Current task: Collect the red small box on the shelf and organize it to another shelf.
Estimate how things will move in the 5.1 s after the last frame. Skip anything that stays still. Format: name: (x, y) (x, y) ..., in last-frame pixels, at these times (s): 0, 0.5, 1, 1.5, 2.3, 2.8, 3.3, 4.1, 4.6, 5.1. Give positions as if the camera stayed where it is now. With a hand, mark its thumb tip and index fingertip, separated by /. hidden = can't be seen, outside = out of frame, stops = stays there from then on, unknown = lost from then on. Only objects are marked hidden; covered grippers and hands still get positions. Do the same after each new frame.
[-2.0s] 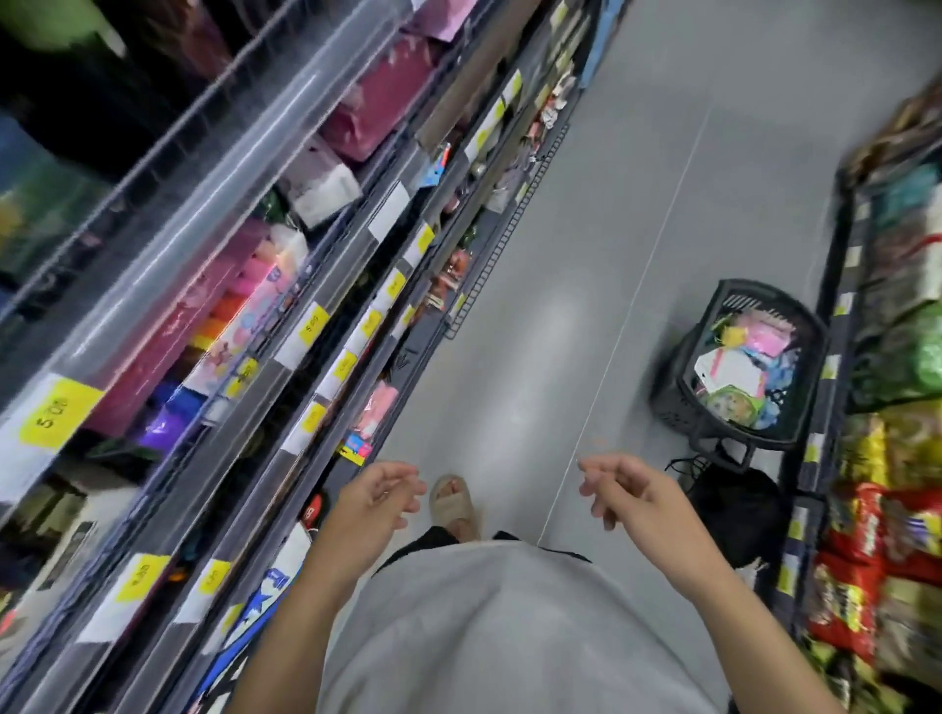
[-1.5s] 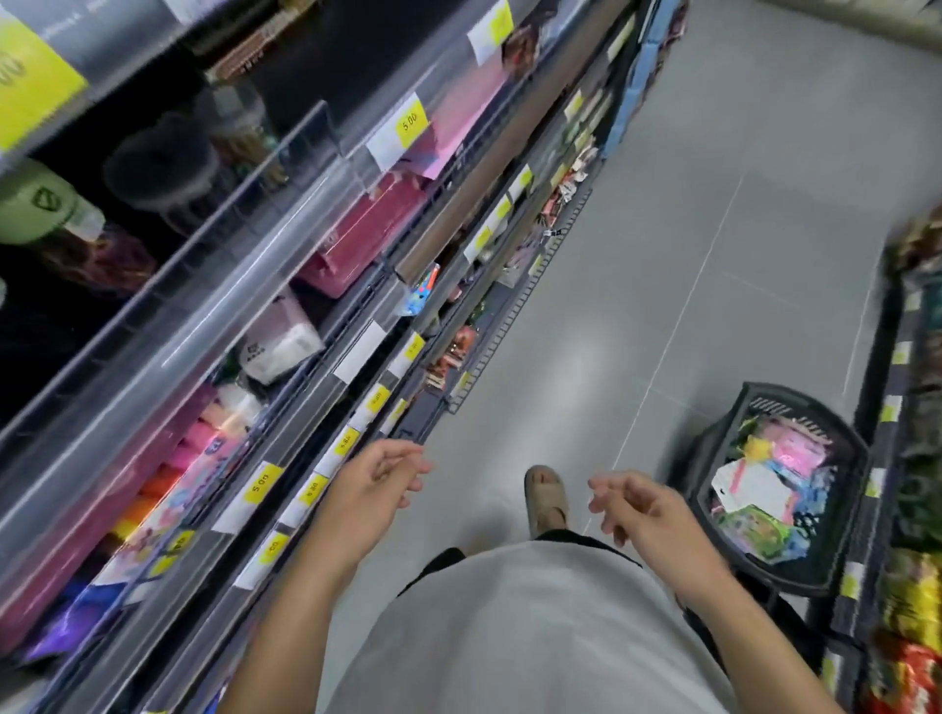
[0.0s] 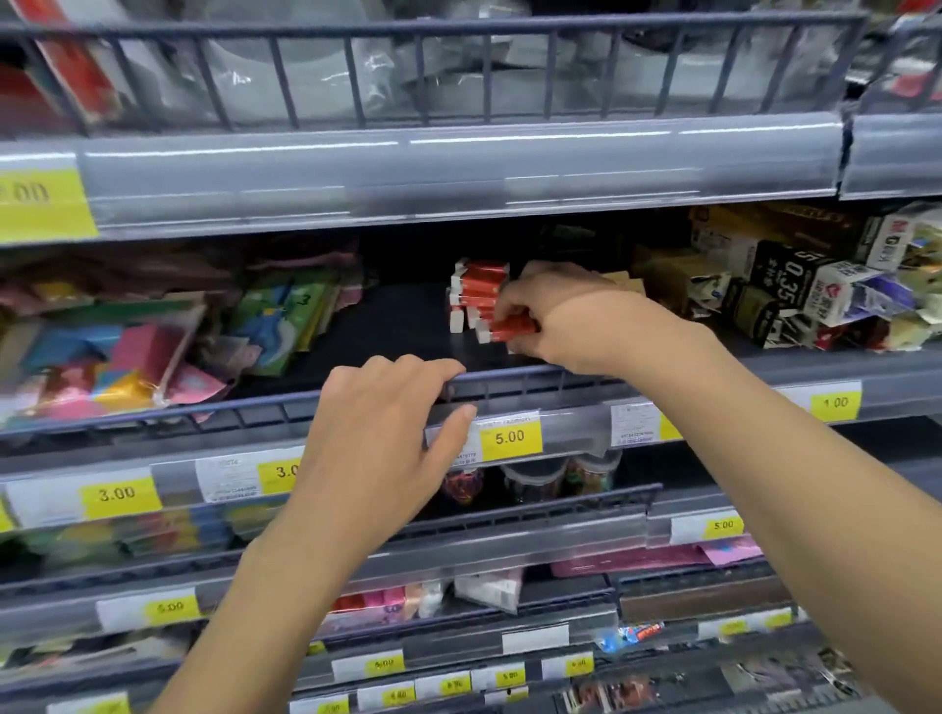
bunch of small red boxes: (508, 328) (503, 324) (457, 288) (395, 289) (416, 291) (387, 298) (376, 288) (397, 294) (384, 297) (389, 295)
small red and white box: hidden hidden hidden hidden hidden hidden hidden (477, 296) (473, 277) hidden
left hand: (471, 406)/(457, 372) (472, 381)/(462, 356) (468, 278)/(473, 297) (405, 296)/(415, 270) (440, 275)/(435, 262) (403, 293)/(418, 269) (438, 251)/(414, 252) (432, 311)/(430, 287) (421, 281)/(408, 255) (433, 280)/(421, 255)
right hand: (505, 341)/(492, 313) (504, 325)/(499, 315) (487, 295)/(474, 287) (524, 346)/(522, 328) (433, 321)/(422, 263) (479, 285)/(468, 253) (440, 293)/(434, 261) (477, 297)/(458, 274) (469, 294)/(461, 284) (435, 312)/(413, 287)

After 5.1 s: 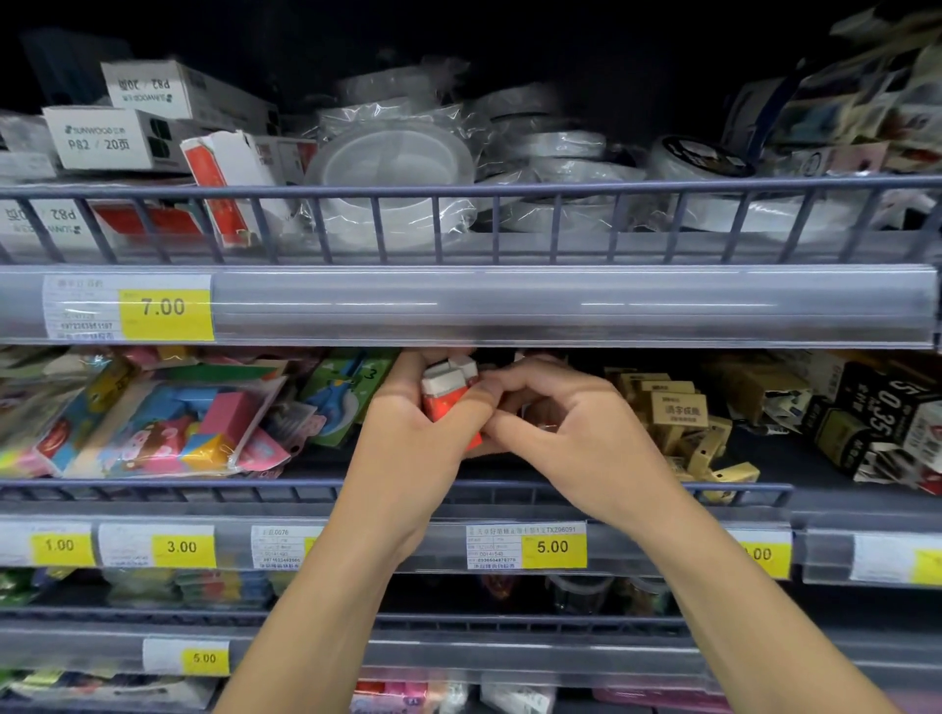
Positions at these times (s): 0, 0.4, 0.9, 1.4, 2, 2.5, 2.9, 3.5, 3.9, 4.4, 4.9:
bunch of small red boxes: (447, 395) (442, 402) (438, 402) (435, 402) (434, 403) (434, 406) (419, 411) (337, 713) outside outside hidden
small red and white box: hidden hidden hidden hidden (549, 422) (551, 432) (530, 386) (493, 691) outside outside outside
small red and white box: hidden hidden (545, 397) (477, 377) hidden hidden hidden hidden hidden hidden hidden
left hand: (491, 383)/(481, 359) (487, 402)/(479, 373) (483, 395)/(470, 374) (474, 386)/(471, 361) (473, 397)/(466, 368) (471, 399)/(464, 371) (457, 401)/(445, 373) (383, 696)/(365, 663) outside outside outside
right hand: (488, 416)/(470, 391) (553, 412)/(540, 383) (540, 400)/(530, 385) (488, 405)/(477, 389) (544, 410)/(529, 383) (544, 439)/(533, 412) (510, 405)/(516, 374) outside/(479, 671) outside outside outside

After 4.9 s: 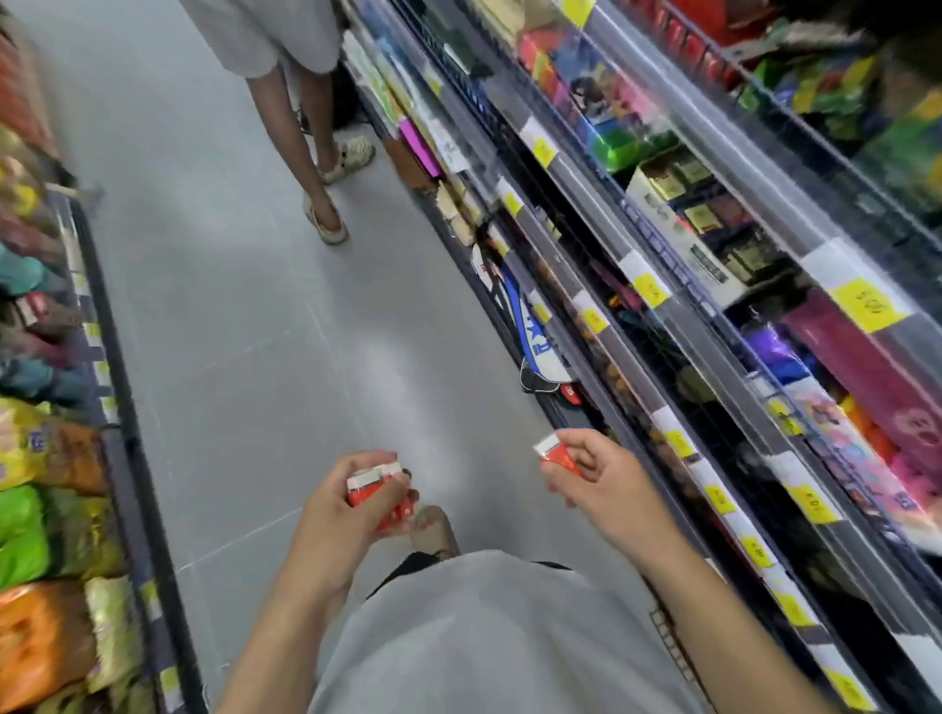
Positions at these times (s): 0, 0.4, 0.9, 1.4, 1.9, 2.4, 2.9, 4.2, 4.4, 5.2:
bunch of small red boxes: (378, 490) (321, 314) (333, 174) outside outside outside outside outside outside outside
small red and white box: (558, 455) (506, 362) (475, 163) (508, 33) outside outside outside hidden hidden hidden
left hand: (404, 479)/(400, 462) (346, 310)/(339, 290) (355, 172)/(352, 157) outside outside outside outside outside outside outside
right hand: (543, 467)/(549, 440) (489, 372)/(496, 353) (463, 171)/(469, 153) (494, 40)/(507, 19) outside outside outside outside outside outside

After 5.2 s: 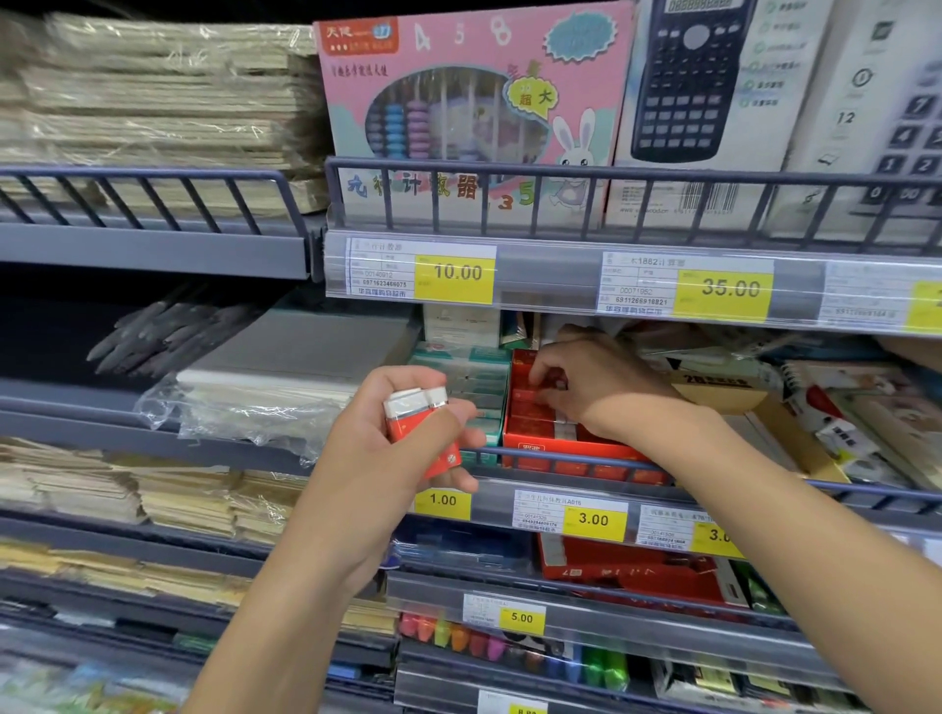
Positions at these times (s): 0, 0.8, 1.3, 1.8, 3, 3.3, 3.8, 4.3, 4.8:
bunch of small red boxes: (421, 427) (451, 439) (437, 434) (444, 438) (452, 443) (455, 444) (439, 416) (434, 412) (477, 428)
small red and white box: hidden (502, 435) (539, 397) (539, 400) hidden hidden hidden hidden hidden
small red and white box: hidden hidden hidden hidden (469, 439) (509, 389) (602, 405) (595, 403) hidden
left hand: (467, 406)/(448, 380) (507, 451)/(483, 418) (487, 414)/(459, 398) (493, 414)/(468, 420) (462, 383)/(494, 414) (462, 425)/(479, 390) (464, 406)/(452, 380) (454, 399)/(462, 397) (502, 394)/(513, 418)
right hand: (535, 392)/(530, 385) (508, 427)/(494, 411) (557, 404)/(538, 380) (544, 402)/(542, 390) (448, 454)/(437, 401) (502, 412)/(499, 366) (600, 413)/(589, 387) (589, 413)/(572, 395) (544, 396)/(515, 356)

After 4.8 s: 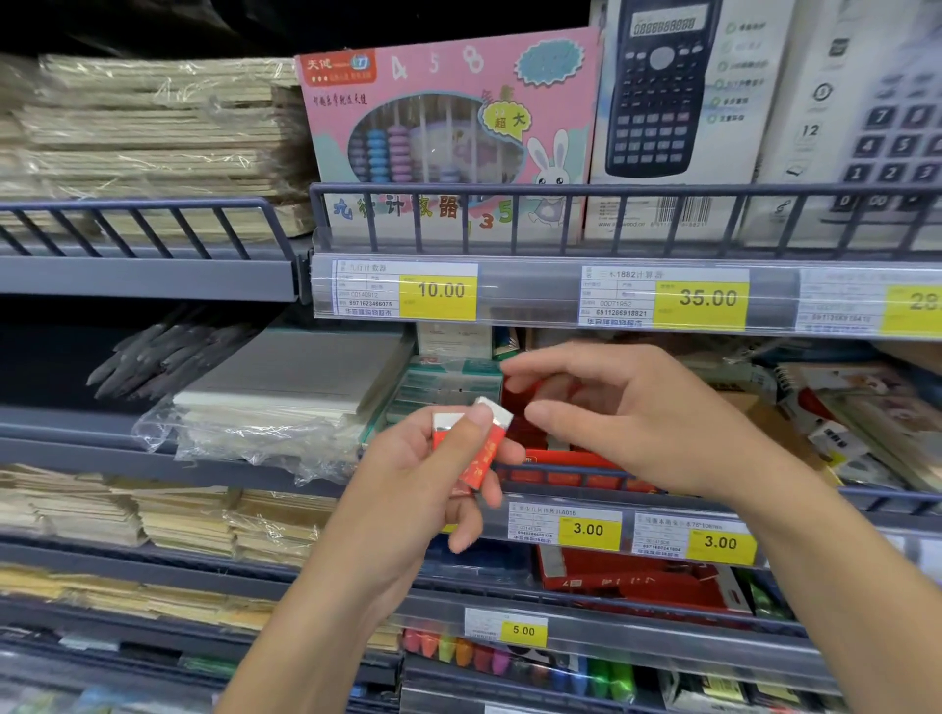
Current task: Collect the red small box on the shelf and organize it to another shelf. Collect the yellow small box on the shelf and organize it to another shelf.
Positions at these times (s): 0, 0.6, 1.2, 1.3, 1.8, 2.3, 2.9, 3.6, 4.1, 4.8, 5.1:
bunch of small red boxes: (465, 443) (455, 440) (424, 454) (424, 455) (468, 439) (502, 427) (603, 426) (588, 428) hidden hidden hidden
small red and white box: (484, 440) (519, 430) (531, 427) (528, 427) (527, 424) hidden hidden hidden hidden hidden hidden
left hand: (488, 409)/(502, 431) (506, 422)/(506, 430) (444, 435)/(436, 412) (443, 433)/(437, 418) (488, 436)/(487, 418) (497, 404)/(481, 399) (529, 465)/(525, 447) (523, 467)/(525, 444) (450, 625)/(457, 602) outside outside
right hand: (530, 409)/(501, 370) (539, 442)/(514, 405) (538, 426)/(539, 409) (533, 427)/(535, 408) (531, 405)/(528, 395) (500, 455)/(490, 406) (599, 427)/(588, 407) (567, 434)/(557, 411) (587, 634)/(577, 617) outside outside

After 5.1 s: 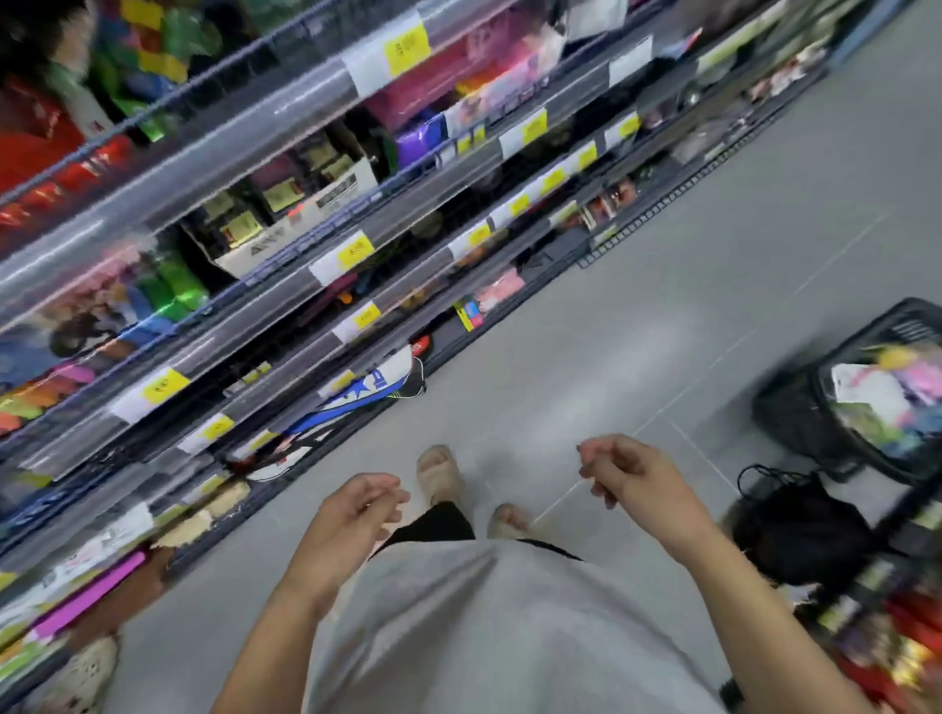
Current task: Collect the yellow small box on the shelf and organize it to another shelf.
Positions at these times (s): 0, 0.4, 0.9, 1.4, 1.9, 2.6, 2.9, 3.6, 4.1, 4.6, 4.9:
left hand: (391, 494)/(400, 485) (507, 354)/(513, 348) (638, 165)/(643, 163) outside outside outside outside outside outside outside outside
right hand: (588, 461)/(578, 456) (686, 346)/(677, 339) (785, 257)/(776, 251) outside outside outside outside outside outside outside outside

